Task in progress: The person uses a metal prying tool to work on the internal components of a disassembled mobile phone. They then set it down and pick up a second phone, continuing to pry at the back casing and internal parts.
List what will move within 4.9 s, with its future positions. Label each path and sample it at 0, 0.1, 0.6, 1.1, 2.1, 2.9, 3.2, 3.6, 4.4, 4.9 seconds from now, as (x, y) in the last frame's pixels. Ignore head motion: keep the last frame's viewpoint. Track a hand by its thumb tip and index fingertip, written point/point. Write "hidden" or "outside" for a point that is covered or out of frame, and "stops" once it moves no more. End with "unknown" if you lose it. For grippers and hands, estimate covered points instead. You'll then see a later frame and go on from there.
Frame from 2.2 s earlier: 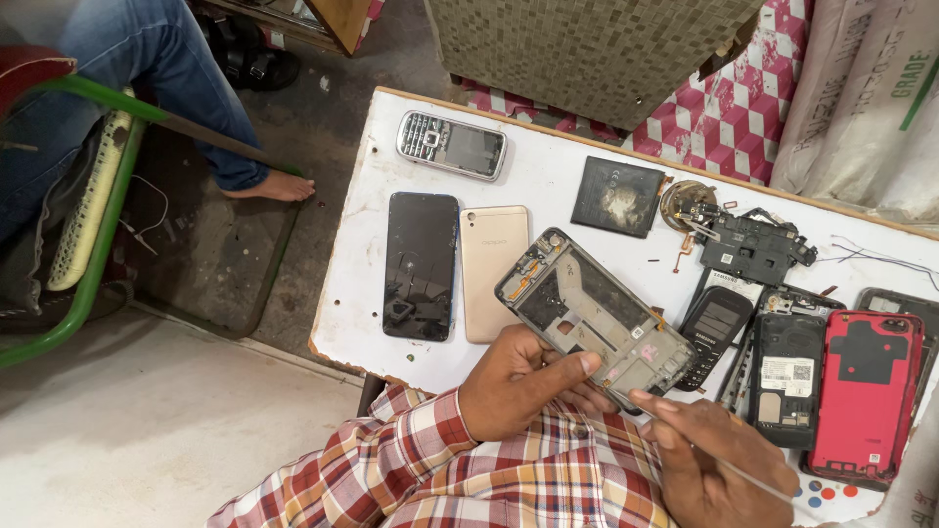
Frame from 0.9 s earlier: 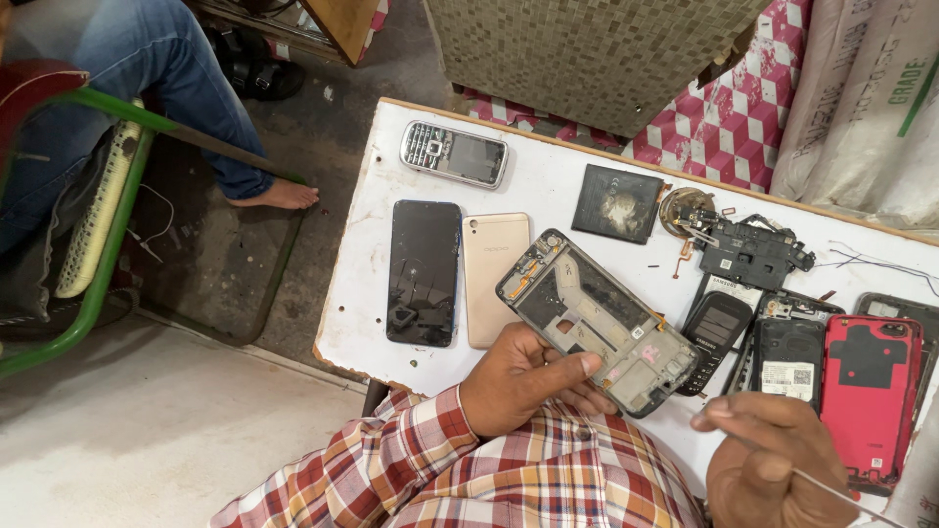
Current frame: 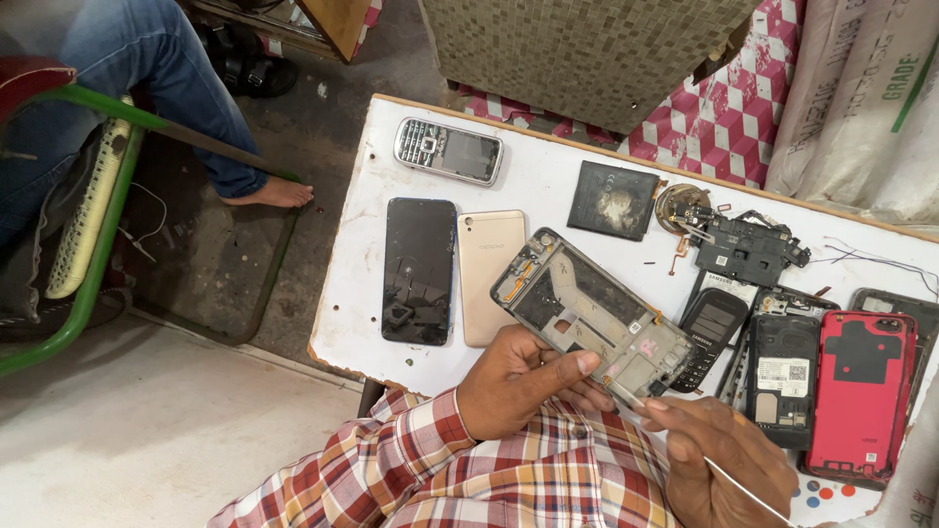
gray smartphone inner frame: (591, 320) (592, 321) (594, 324) (600, 339) (599, 337) (600, 330) (599, 331) (597, 332) (608, 328) (593, 315)
metal tweezers prying tool: (712, 463) (716, 454) (733, 452) (741, 383) (678, 393) (663, 401) (655, 400) (653, 399) (655, 398) (642, 397)
left hand: (585, 356)/(605, 374) (587, 360)/(607, 373) (585, 363)/(607, 363) (588, 380)/(611, 367) (573, 338)/(593, 327) (612, 381)/(558, 247) (610, 380)/(567, 246) (599, 379)/(563, 246) (606, 376)/(579, 267) (562, 323)/(567, 259)
right hand: (674, 424)/(665, 406) (686, 422)/(673, 402) (726, 453)/(710, 405) (701, 380)/(703, 350) (642, 400)/(639, 382) (625, 406)/(625, 390) (615, 409)/(617, 397) (613, 408)/(615, 395) (618, 406)/(620, 393) (604, 395)/(611, 375)

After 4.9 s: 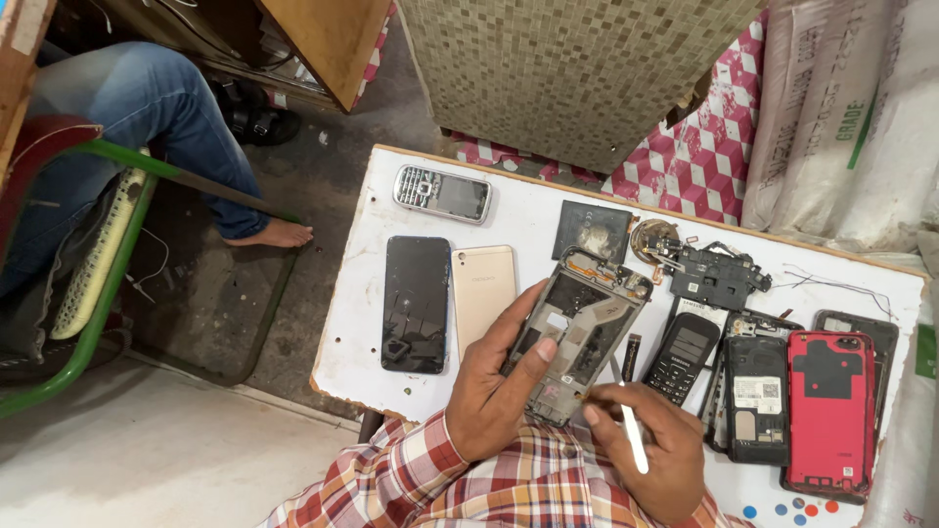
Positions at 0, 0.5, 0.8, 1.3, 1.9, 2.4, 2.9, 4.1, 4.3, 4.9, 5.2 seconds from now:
gray smartphone inner frame: (578, 336) (571, 333) (588, 362) (600, 396) (605, 400) (604, 395) (613, 402) stops
metal tweezers prying tool: (628, 415) (678, 452) (695, 450) (734, 397) (741, 391) (726, 396) (731, 401) (731, 411) (730, 405) (720, 405) (727, 403)
left hand: (548, 343)/(552, 285) (538, 336)/(547, 283) (549, 351)/(568, 309) (576, 385)/(591, 342) (581, 385)/(600, 348) (585, 383)/(603, 342) (593, 388)/(611, 350) (586, 389)/(605, 351) stops
right hand: (593, 413)/(598, 394) (653, 475)/(651, 452) (661, 474)/(661, 448) (694, 404)/(706, 375) (709, 401)/(708, 377) (696, 419)/(696, 383) (703, 425)/(698, 395) (695, 432)/(696, 412) (691, 429)/(693, 415) (683, 424)/(689, 405) (688, 417)/(693, 400)

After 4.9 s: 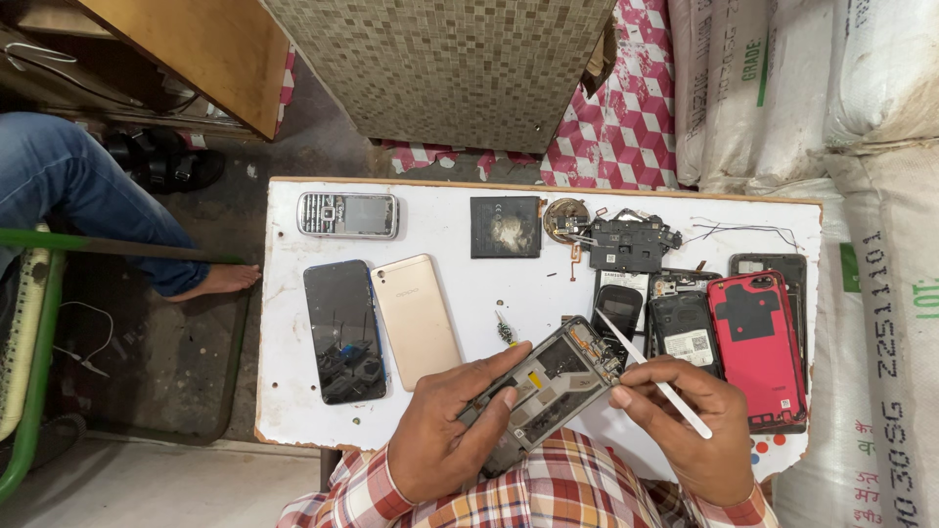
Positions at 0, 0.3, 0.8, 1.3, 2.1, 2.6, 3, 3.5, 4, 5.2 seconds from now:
gray smartphone inner frame: (538, 395) (539, 395) (539, 396) (546, 400) (547, 398) (546, 396) (541, 393) (553, 342) (514, 335) (546, 308)
metal tweezers prying tool: (653, 374) (657, 371) (660, 369) (642, 367) (641, 368) (640, 367) (650, 387) (660, 365) (612, 386) (633, 403)
left hand: (507, 396)/(522, 346) (507, 397)/(525, 347) (507, 399)/(524, 349) (512, 410)/(531, 356) (511, 401)/(530, 348) (514, 401)/(532, 350) (509, 387)/(525, 348) (519, 393)/(522, 363) (503, 364)/(515, 357) (521, 387)/(524, 339)
right hand: (622, 399)/(625, 379) (623, 392)/(625, 375) (624, 391)/(628, 376) (625, 394)/(623, 361) (630, 390)/(621, 361) (627, 390)/(619, 364) (645, 374)/(616, 361) (643, 364)/(638, 343) (590, 384)/(582, 380) (608, 369)/(575, 371)

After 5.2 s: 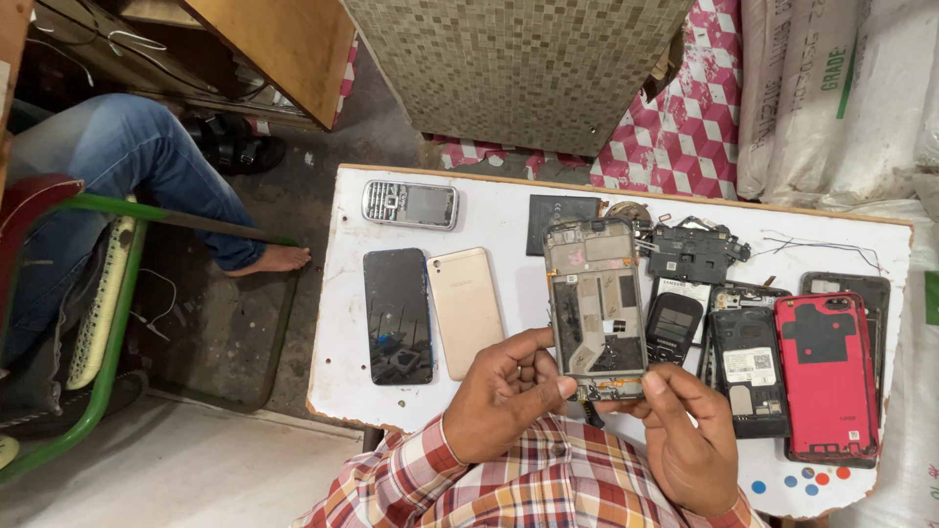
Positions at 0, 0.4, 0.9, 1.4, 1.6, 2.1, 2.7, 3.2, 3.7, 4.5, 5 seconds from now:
gray smartphone inner frame: (597, 309) (594, 315) (568, 324) (566, 336) (560, 340) (567, 333) (567, 336) (556, 338) (531, 329) (465, 297) (407, 287)
metal tweezers prying tool: (682, 414) (666, 409) (644, 412) (640, 419) (635, 422) (639, 413) (640, 412) (628, 416) (618, 394) (690, 372) (818, 355)
left hand: (569, 386)/(573, 339) (560, 390)/(560, 336) (523, 333)/(514, 289) (518, 329)/(515, 306) (519, 328)/(508, 305) (504, 316)/(511, 306) (505, 317)/(514, 305) (504, 321)/(504, 288) (493, 310)/(502, 297) (418, 282)/(434, 268) (380, 291)/(377, 258)
right hand: (657, 376)/(623, 376) (637, 386)/(614, 404) (614, 399)/(601, 404) (606, 407)/(602, 405) (601, 415)/(609, 408) (613, 405)/(596, 411) (613, 405)/(602, 417) (599, 411)/(593, 424) (600, 414)/(595, 407) (658, 403)/(667, 359) (719, 384)/(782, 342)

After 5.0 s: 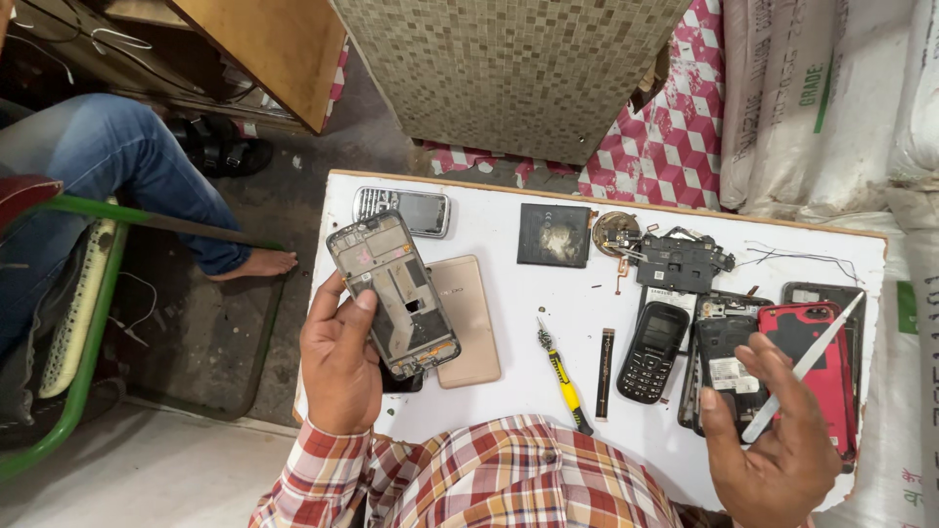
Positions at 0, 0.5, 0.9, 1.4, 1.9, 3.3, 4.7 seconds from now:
gray smartphone inner frame: (393, 293) (532, 322) (608, 333) (543, 320) (490, 269) (488, 290) (484, 307)
metal tweezers prying tool: (804, 365) (836, 384) (831, 371) (787, 358) (729, 359) (764, 363) hidden
black backless phone with white label: (731, 371) (731, 371) (731, 371) (727, 374) (715, 377) (726, 373) (578, 368)
red phone back cover: (811, 374) (811, 374) (811, 374) (803, 367) (798, 367) (801, 370) (793, 384)
left hand: (365, 297)/(363, 262) (514, 343)/(495, 271) (592, 355)/(565, 271) (536, 336)/(497, 261) (482, 288)/(427, 218) (494, 329)/(476, 277) (567, 370)/(588, 331)
right hand: (707, 394)/(768, 352) (763, 400)/(802, 368) (735, 409)/(809, 356) (700, 401)/(772, 344) (692, 394)/(713, 363) (692, 398)/(745, 359) (575, 418)/(609, 394)

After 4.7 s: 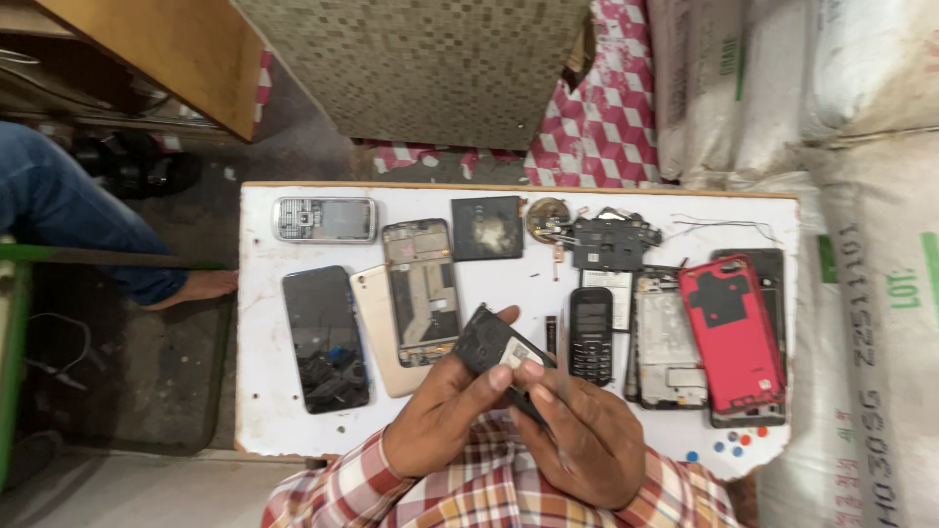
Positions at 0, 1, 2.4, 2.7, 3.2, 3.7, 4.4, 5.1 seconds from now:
metal tweezers prying tool: hidden (534, 329) hidden (641, 334) (618, 373) (612, 371) (605, 367) (603, 358)
black backless phone with white label: (516, 361) (502, 412) (460, 365) (465, 374) (484, 382) (495, 393) stops
left hand: (503, 364)/(526, 322) (486, 358)/(529, 422) (437, 336)/(496, 342) (419, 342)/(492, 348) (449, 331)/(525, 351) (468, 344)/(531, 394) (466, 353)/(520, 425) (471, 352)/(522, 426)
right hand: (518, 410)/(544, 385) (518, 390)/(517, 324) (532, 337)/(552, 302) (620, 374)/(662, 320) (582, 401)/(573, 389) (569, 366)/(583, 359) (560, 364)/(575, 358) (568, 363)/(579, 352)

